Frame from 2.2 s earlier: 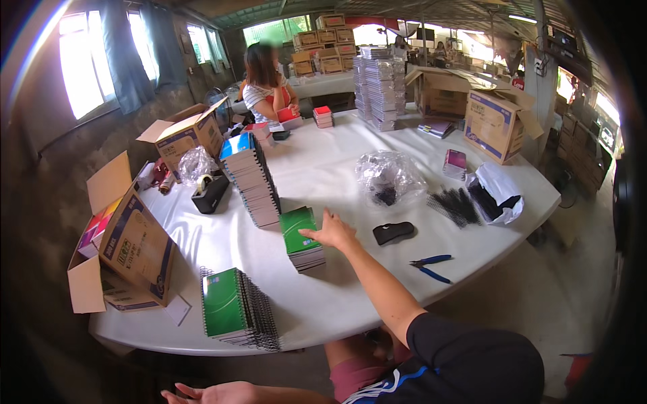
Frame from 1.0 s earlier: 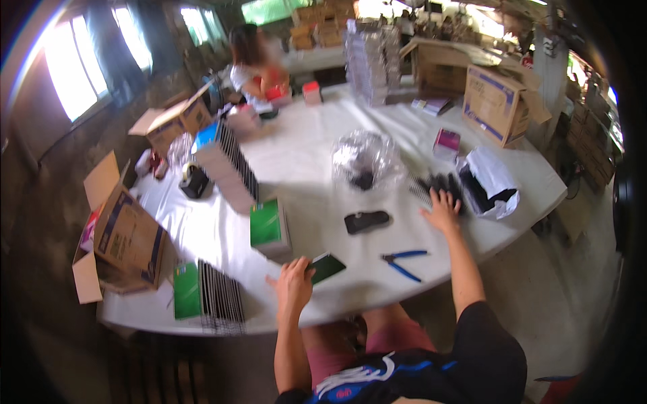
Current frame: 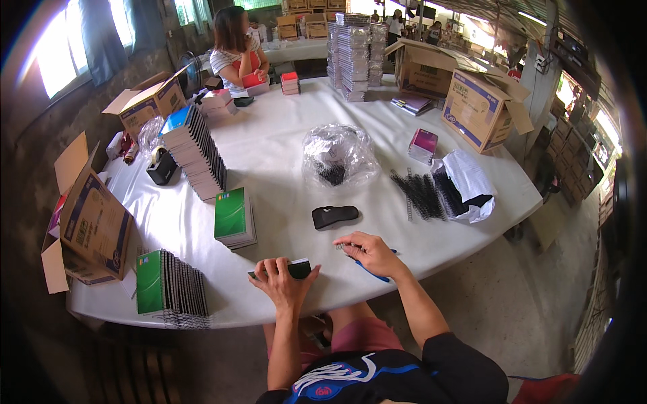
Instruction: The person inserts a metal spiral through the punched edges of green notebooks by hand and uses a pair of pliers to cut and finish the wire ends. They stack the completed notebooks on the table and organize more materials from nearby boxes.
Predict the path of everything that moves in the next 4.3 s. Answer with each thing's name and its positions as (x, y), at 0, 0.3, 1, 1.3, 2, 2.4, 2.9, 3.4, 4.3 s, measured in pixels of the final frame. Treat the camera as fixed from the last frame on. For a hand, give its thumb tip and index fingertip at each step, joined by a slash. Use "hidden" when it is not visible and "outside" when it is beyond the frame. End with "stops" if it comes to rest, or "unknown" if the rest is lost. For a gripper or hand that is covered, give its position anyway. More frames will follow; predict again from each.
green notebook: (283, 271) (286, 272) (289, 272) (286, 271) (265, 289) (277, 270) (264, 264) (239, 273) (287, 285)
black metal spiral: (349, 249) (344, 248) (334, 262) (330, 257) (337, 284) (326, 273) (345, 263) (327, 254) (334, 283)
left hand: (310, 267)/(288, 264) (317, 266)/(295, 262) (314, 268)/(294, 264) (313, 268)/(292, 266) (308, 281)/(279, 299) (228, 270)/(257, 247) (247, 272)/(259, 268) (220, 281)/(226, 272) (309, 284)/(304, 275)
right hand: (344, 249)/(335, 237) (336, 254)/(329, 245) (322, 272)/(315, 265) (320, 264)/(312, 255) (328, 290)/(318, 278) (295, 285)/(292, 253) (317, 248)/(320, 244) (288, 242)/(285, 222) (323, 284)/(314, 268)

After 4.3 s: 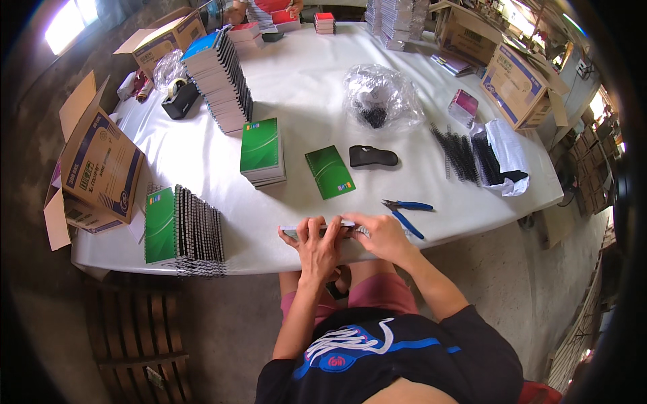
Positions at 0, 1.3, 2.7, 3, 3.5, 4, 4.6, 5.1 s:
green notebook: (315, 230) (315, 228) (317, 229) (321, 231) (324, 234) (330, 241) (322, 237) (318, 237)
black metal spiral: (368, 233) (371, 223) (368, 226) (381, 234) (376, 239) (369, 247) (354, 241) (337, 240)
black rubber pad tool: (373, 157) (373, 157) (373, 157) (376, 153) (354, 218) (352, 231) (317, 231) (297, 229)
left hand: (340, 231)/(336, 220) (347, 228)/(332, 219) (345, 233)/(329, 226) (353, 237)/(331, 228) (346, 236)/(325, 233) (338, 244)/(307, 231) (330, 248)/(286, 216) (333, 245)/(291, 216)
right hand: (356, 233)/(348, 214) (365, 231)/(357, 223) (363, 220)/(359, 217) (387, 162)/(384, 151) (362, 223)/(354, 219) (349, 236)/(337, 228) (324, 232)/(310, 226) (314, 229)/(296, 222)

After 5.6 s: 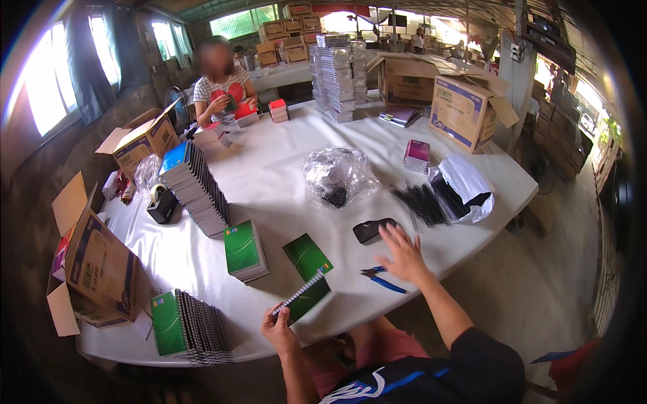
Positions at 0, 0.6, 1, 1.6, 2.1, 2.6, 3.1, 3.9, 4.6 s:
green notebook: (303, 299) (295, 282) (297, 274) (275, 292) (174, 332) (170, 321) (165, 323) stops
green cover sheet: (306, 256) (306, 256) (306, 256) (306, 256) (306, 256) (306, 256) (322, 252) (319, 259) (307, 261)
black metal spiral: (301, 291) (299, 271) (298, 267) (267, 276) (153, 335) (154, 325) stops
blue-handled pliers: (382, 277) (334, 295) (326, 304) (378, 279) (384, 275) stops
small white paper sheet: (143, 324) (143, 324) (143, 324) (143, 324) (143, 324) (143, 324) (143, 324) (147, 321) (125, 336)
left hand: (284, 305)/(282, 305) (299, 290)/(284, 283) (300, 292)/(287, 283) (246, 311)/(241, 298) (173, 361)/(157, 357) (163, 346)/(154, 336) (218, 396)/(216, 393) (153, 324)/(142, 328) (128, 336)/(129, 334)
right hand: (379, 258)/(383, 228) (337, 308)/(325, 290) (325, 319)/(310, 298) (376, 290)/(371, 271) (197, 295)/(184, 269) (174, 285)/(171, 272) (328, 260)/(344, 234) (325, 271)/(330, 241) (321, 267)/(323, 242)

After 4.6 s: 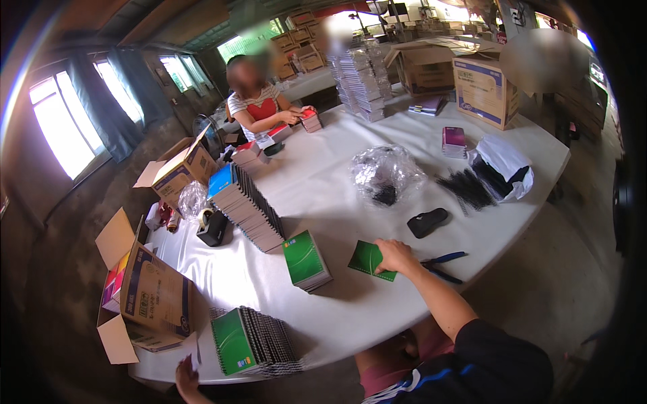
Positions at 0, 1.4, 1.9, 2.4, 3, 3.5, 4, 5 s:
green notebook: (302, 258) (378, 305) (383, 303) (382, 302) (381, 301) (383, 300) (380, 300) (387, 305)
black metal spiral: hidden hidden (474, 173) (423, 275) (424, 276) (426, 281) (436, 283) (431, 294)
black rubber pad tool: (428, 222) (428, 222) (428, 222) (428, 222) (428, 222) (428, 222) (428, 222) (406, 286)
left hand: (195, 351)/(196, 349) (365, 306)/(376, 292) (410, 292)/(390, 294) (409, 292)/(393, 293) (408, 291)/(391, 292) (406, 293)/(384, 292) (400, 294)/(384, 293) (412, 300)/(388, 300)
right hand: (387, 264)/(387, 239) (454, 201)/(458, 174) (483, 170)/(470, 156) (420, 280)/(411, 276) (416, 284)/(410, 279) (415, 288)/(409, 278) (405, 286)/(412, 284) (428, 282)/(421, 277)

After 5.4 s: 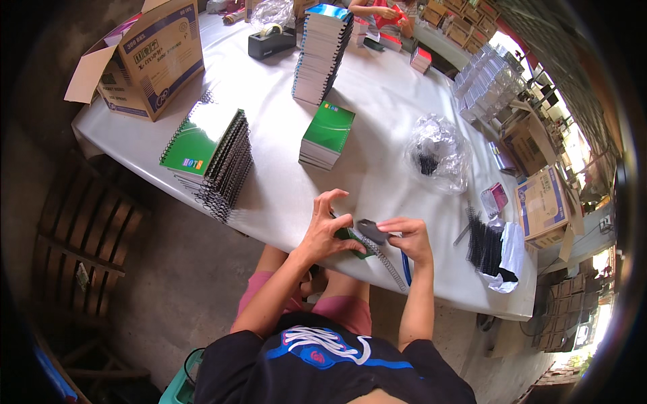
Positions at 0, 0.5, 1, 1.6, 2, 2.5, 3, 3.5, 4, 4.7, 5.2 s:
green notebook: (350, 239) (352, 239) (355, 241) (356, 242) (355, 242) (353, 234) (367, 204) (367, 205) (370, 198) (310, 97) (194, 135)
black metal spiral: (383, 260) (379, 257) (370, 247) (365, 244) (364, 241) (365, 225) (383, 195) (386, 195) (382, 177) (300, 122) (169, 127)
black rubber pad tool: (374, 232) (381, 246) (373, 222) (355, 215) (348, 220) (425, 209) stops
blue-handled pliers: (406, 267) (406, 267) (406, 267) (406, 267) (406, 267) (410, 256) (394, 243) (375, 248) (416, 256) (424, 254) (424, 254)
left hand: (362, 250)/(346, 228) (363, 248)/(342, 219) (361, 251)/(337, 207) (359, 254)/(336, 204) (359, 254)/(335, 204) (343, 214)/(340, 213) (359, 213)/(359, 194) (349, 218)/(358, 200) (332, 188)/(333, 176) (140, 187)/(130, 165) (164, 167)/(172, 143)
right hand: (385, 250)/(386, 239) (379, 239)/(378, 231) (376, 234)/(375, 221) (359, 228)/(357, 217) (358, 226)/(353, 214) (408, 249)/(423, 231) (371, 258)/(381, 234) (368, 259)/(361, 233) (404, 262)/(417, 245) (326, 53)/(316, 36) (206, 97)/(203, 79)

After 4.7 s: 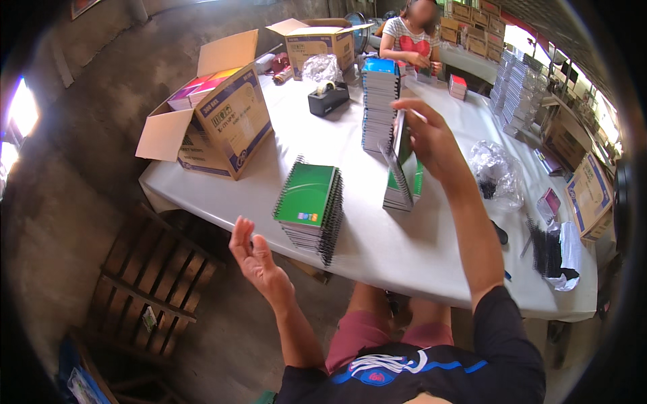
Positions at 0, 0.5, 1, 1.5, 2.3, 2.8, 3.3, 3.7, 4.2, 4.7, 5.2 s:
green notebook: (401, 157) (301, 194) (309, 194) stops
green notebook: (402, 173) (402, 173) (402, 173) (408, 175) (425, 255) (428, 251) (420, 257) (414, 262) (420, 258) (422, 258) (427, 263)
black metal spiral: (398, 177) (277, 187) (286, 180) (286, 186) stops
black metal spiral: hidden hidden hidden hidden hidden hidden (543, 220) (463, 263) (465, 263) (463, 269) (465, 280)
black rubber pad tool: (500, 234) (500, 234) (500, 234) (500, 234) (500, 234) (500, 234) (500, 234) (500, 234) (500, 234) (500, 234) (484, 227)
left hand: (258, 239)/(241, 221) (275, 222)/(271, 201) (275, 216)/(284, 194) (322, 340)/(294, 314) (444, 273)/(436, 245) (450, 261)/(434, 249) (442, 265)/(430, 252) (436, 269)/(426, 258) (442, 268)/(430, 254) (444, 268)/(427, 253) (445, 270)/(425, 257)
right hand: (402, 118)/(389, 103) (306, 161)/(297, 145) (324, 165)/(319, 156) (404, 186)/(423, 184) (437, 269)/(442, 255) (528, 240)/(535, 230) (543, 228)/(543, 212) (463, 267)/(462, 257) (457, 266)/(456, 254) (463, 263)/(458, 252) (488, 235)/(481, 225)

